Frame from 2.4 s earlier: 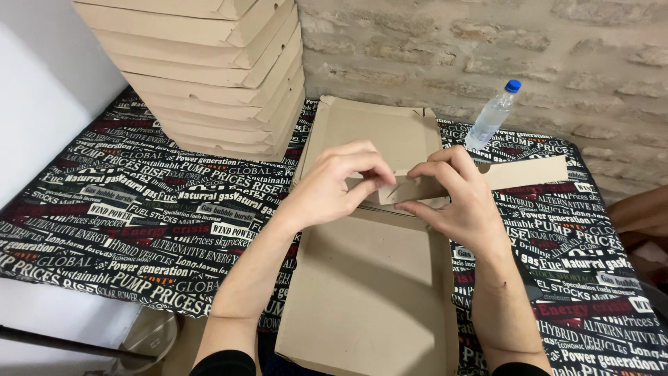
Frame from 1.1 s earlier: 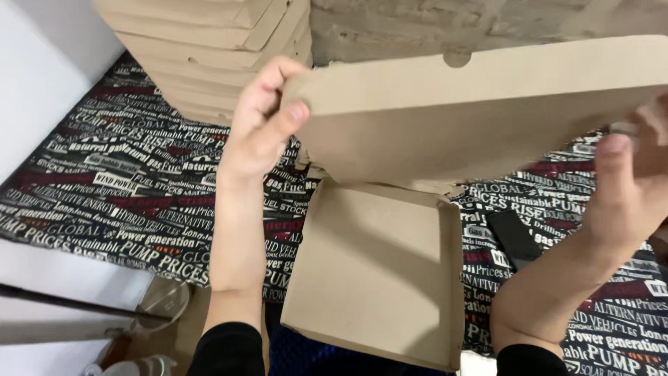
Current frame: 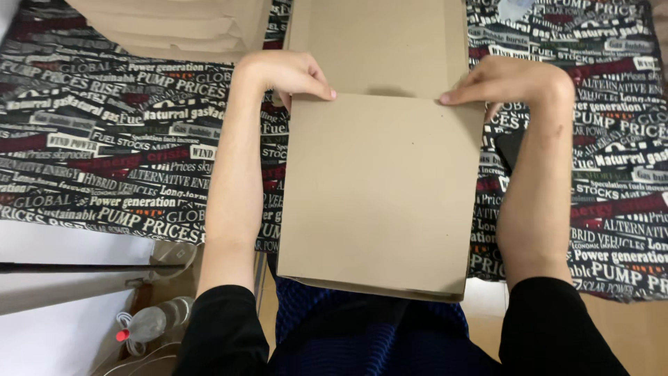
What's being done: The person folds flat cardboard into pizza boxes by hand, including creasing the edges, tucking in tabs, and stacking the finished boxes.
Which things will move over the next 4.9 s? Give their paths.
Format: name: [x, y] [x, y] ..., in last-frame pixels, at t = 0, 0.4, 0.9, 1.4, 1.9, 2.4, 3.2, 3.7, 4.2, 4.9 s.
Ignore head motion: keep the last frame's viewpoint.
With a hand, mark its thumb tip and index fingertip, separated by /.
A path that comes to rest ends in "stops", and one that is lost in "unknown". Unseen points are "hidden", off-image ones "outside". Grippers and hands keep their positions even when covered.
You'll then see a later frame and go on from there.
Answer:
folded cardboard pizza box: [376, 286] [376, 286] [384, 212] [391, 216] [394, 214] [417, 173] [450, 119] [436, 21] [351, 79] [101, 140]
brown cardboard pizza box half: [381, 194] [381, 199] [384, 203] [390, 210] [393, 211] [416, 174] [419, 134] hidden hidden hidden
left hand: [335, 95]/[324, 106] [350, 115]/[336, 114] [344, 111]/[337, 112] [338, 114]/[340, 113] [343, 117]/[354, 110] [336, 70]/[363, 48] [296, 57]/[271, 1] [257, 45]/outside [322, 76]/[366, 46] [117, 194]/[118, 173]
right hand: [443, 99]/[447, 111] [444, 111]/[463, 130] [474, 121]/[453, 122] [466, 142]/[454, 132] [441, 136]/[449, 135] [506, 126]/[500, 82] [582, 140]/[608, 87] [517, 83]/[568, 16] [445, 106]/[467, 60] [403, 143]/[394, 119]

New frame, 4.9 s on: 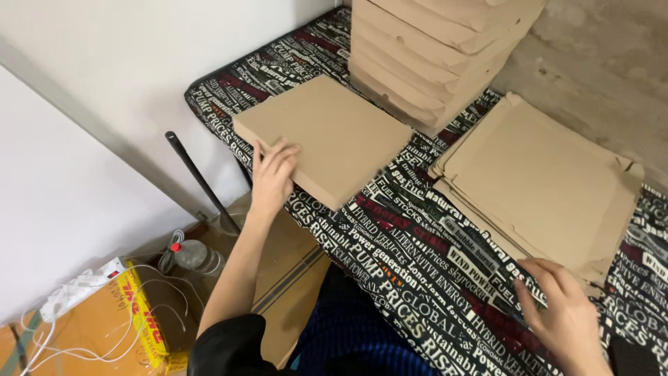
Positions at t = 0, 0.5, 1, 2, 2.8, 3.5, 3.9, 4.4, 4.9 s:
folded cardboard pizza box: [324, 138] [337, 131] [352, 133] stops
brown cardboard pizza box blank: [541, 183] [541, 183] [541, 183] [567, 181] [582, 173] [658, 236] outside [664, 240] [653, 242]
left hand: [285, 168]/[299, 157] [289, 174]/[308, 157] [445, 206]/[463, 199] [504, 229]/[509, 223] [538, 237]/[577, 226] [569, 248]/[569, 238] [581, 244]/[569, 232] [587, 224]/[562, 221] [581, 225]/[541, 223]
right hand: [515, 286]/[520, 262] [490, 295]/[491, 275] [534, 269]/[535, 251] [538, 249]/[539, 240] [599, 254]/[602, 247] [630, 260]/[656, 261] [598, 258]/[660, 266] [588, 242]/[637, 234] [567, 247]/[616, 232]

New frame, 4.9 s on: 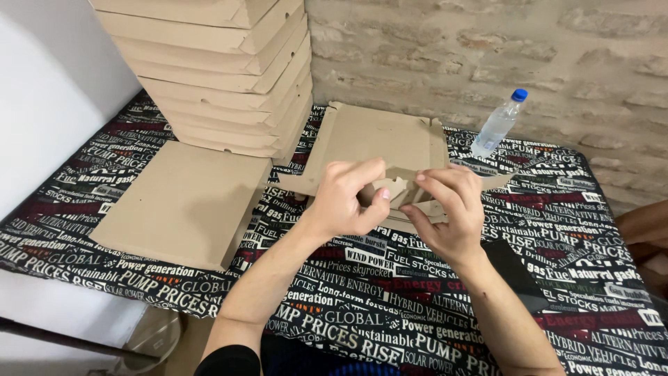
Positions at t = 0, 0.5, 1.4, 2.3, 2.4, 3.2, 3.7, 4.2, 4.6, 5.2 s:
brown cardboard pizza box blank: [395, 186] [394, 189] [380, 196] [435, 145] [426, 147] [392, 192] [399, 196] [406, 200] [411, 203] [389, 188]
left hand: [391, 185]/[371, 196] [394, 197]/[383, 191] [399, 202]/[394, 202] [303, 126]/[302, 128] [301, 124]/[302, 125] [407, 209]/[381, 226] [396, 203]/[371, 220] [414, 220]/[391, 223] [419, 225]/[402, 212] [332, 176]/[333, 171]
right hand: [400, 203]/[416, 176] [399, 212]/[411, 182] [413, 204]/[406, 206] [587, 190]/[599, 151] [545, 189]/[559, 168] [428, 210]/[420, 210] [425, 214]/[423, 207] [423, 219]/[422, 215] [427, 212]/[426, 209] [449, 245]/[437, 201]

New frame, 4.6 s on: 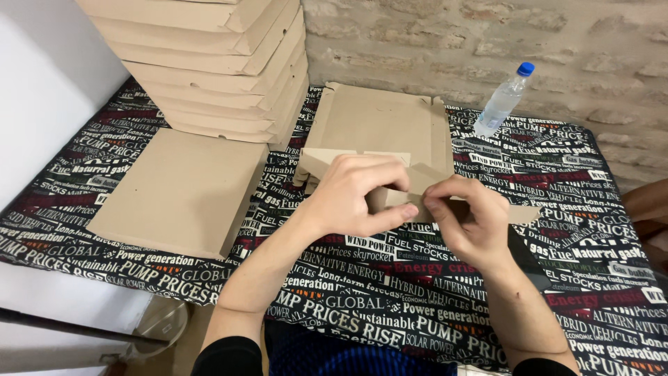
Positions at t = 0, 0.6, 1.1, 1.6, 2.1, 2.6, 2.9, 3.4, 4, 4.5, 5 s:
brown cardboard pizza box blank: [412, 186] [389, 172] [409, 160] [363, 166] [403, 172] [407, 173] [409, 173] [417, 179] [410, 159] [413, 150] [398, 168]
left hand: [420, 209]/[403, 197] [330, 160]/[330, 155] [334, 123]/[325, 122] [421, 193]/[400, 189] [391, 173]/[388, 176] [402, 185]/[375, 186] [401, 191]/[393, 186] [416, 203]/[413, 182] [314, 123]/[302, 125] [373, 138]/[377, 131] [415, 189]/[396, 185]
right hand: [429, 195]/[429, 192] [453, 228]/[440, 184] [476, 187]/[495, 166] [418, 207]/[429, 183] [441, 177]/[449, 171] [427, 187]/[431, 184] [423, 190]/[427, 185] [422, 195]/[423, 190] [484, 199]/[495, 151] [460, 176]/[479, 146] [404, 194]/[420, 156]

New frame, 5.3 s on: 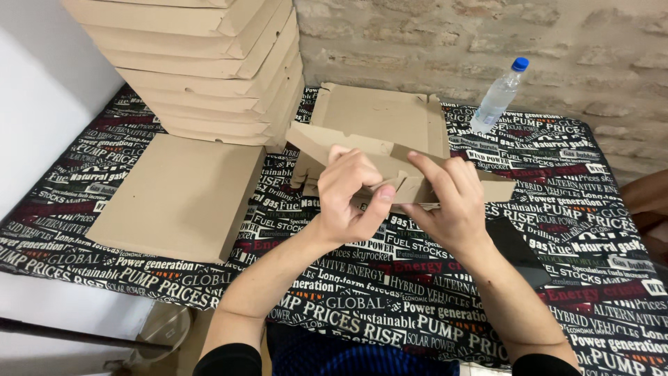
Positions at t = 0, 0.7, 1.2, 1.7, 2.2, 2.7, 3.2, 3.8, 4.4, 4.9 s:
brown cardboard pizza box blank: [397, 169] [402, 176] [407, 177] [406, 174] [387, 254] [376, 278] stops
brown cardboard pizza box blank: [379, 118] [379, 118] [379, 118] [379, 118] [379, 118] [379, 118] [379, 118] [369, 132] [367, 133] [377, 156]
left hand: [392, 188]/[376, 198] [395, 185]/[392, 177] [411, 195]/[404, 181] [376, 169]/[362, 162] [319, 328]/[314, 324] [353, 246]/[356, 246] [362, 182]/[368, 171] [376, 175]/[380, 172] [361, 135]/[364, 130] [402, 151]/[391, 153]
right hand: [395, 200]/[411, 154] [391, 200]/[404, 160] [405, 189]/[406, 175] [439, 191]/[448, 166] [420, 341]/[400, 331] [386, 289]/[376, 282] [400, 194]/[393, 188] [403, 176]/[401, 172] [466, 132]/[461, 122] [447, 134]/[441, 131]

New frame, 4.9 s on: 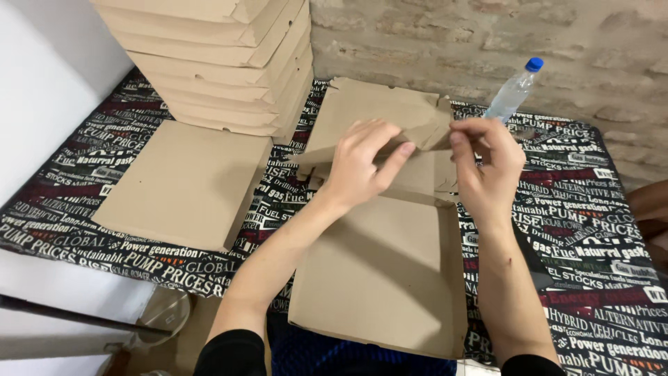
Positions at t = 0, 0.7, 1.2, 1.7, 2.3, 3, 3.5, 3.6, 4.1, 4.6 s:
brown cardboard pizza box blank: [407, 144] [422, 156] [418, 160] [412, 172] [417, 181] hidden hidden hidden hidden hidden
left hand: [414, 145]/[402, 146] [386, 147]/[368, 163] [399, 169]/[371, 178] [406, 185]/[402, 190] [380, 179]/[394, 170] [380, 181]/[384, 163] [388, 192]/[402, 178] [403, 195]/[402, 176] [414, 181]/[395, 177] [401, 184]/[387, 181]
right hand: [460, 129]/[454, 126] [435, 161]/[440, 150] [430, 161]/[431, 157] [424, 175]/[423, 177] [421, 186]/[427, 166] [437, 194]/[439, 180] [447, 197]/[444, 186] [443, 192]/[441, 182] [438, 175]/[445, 170] [424, 190]/[430, 187]

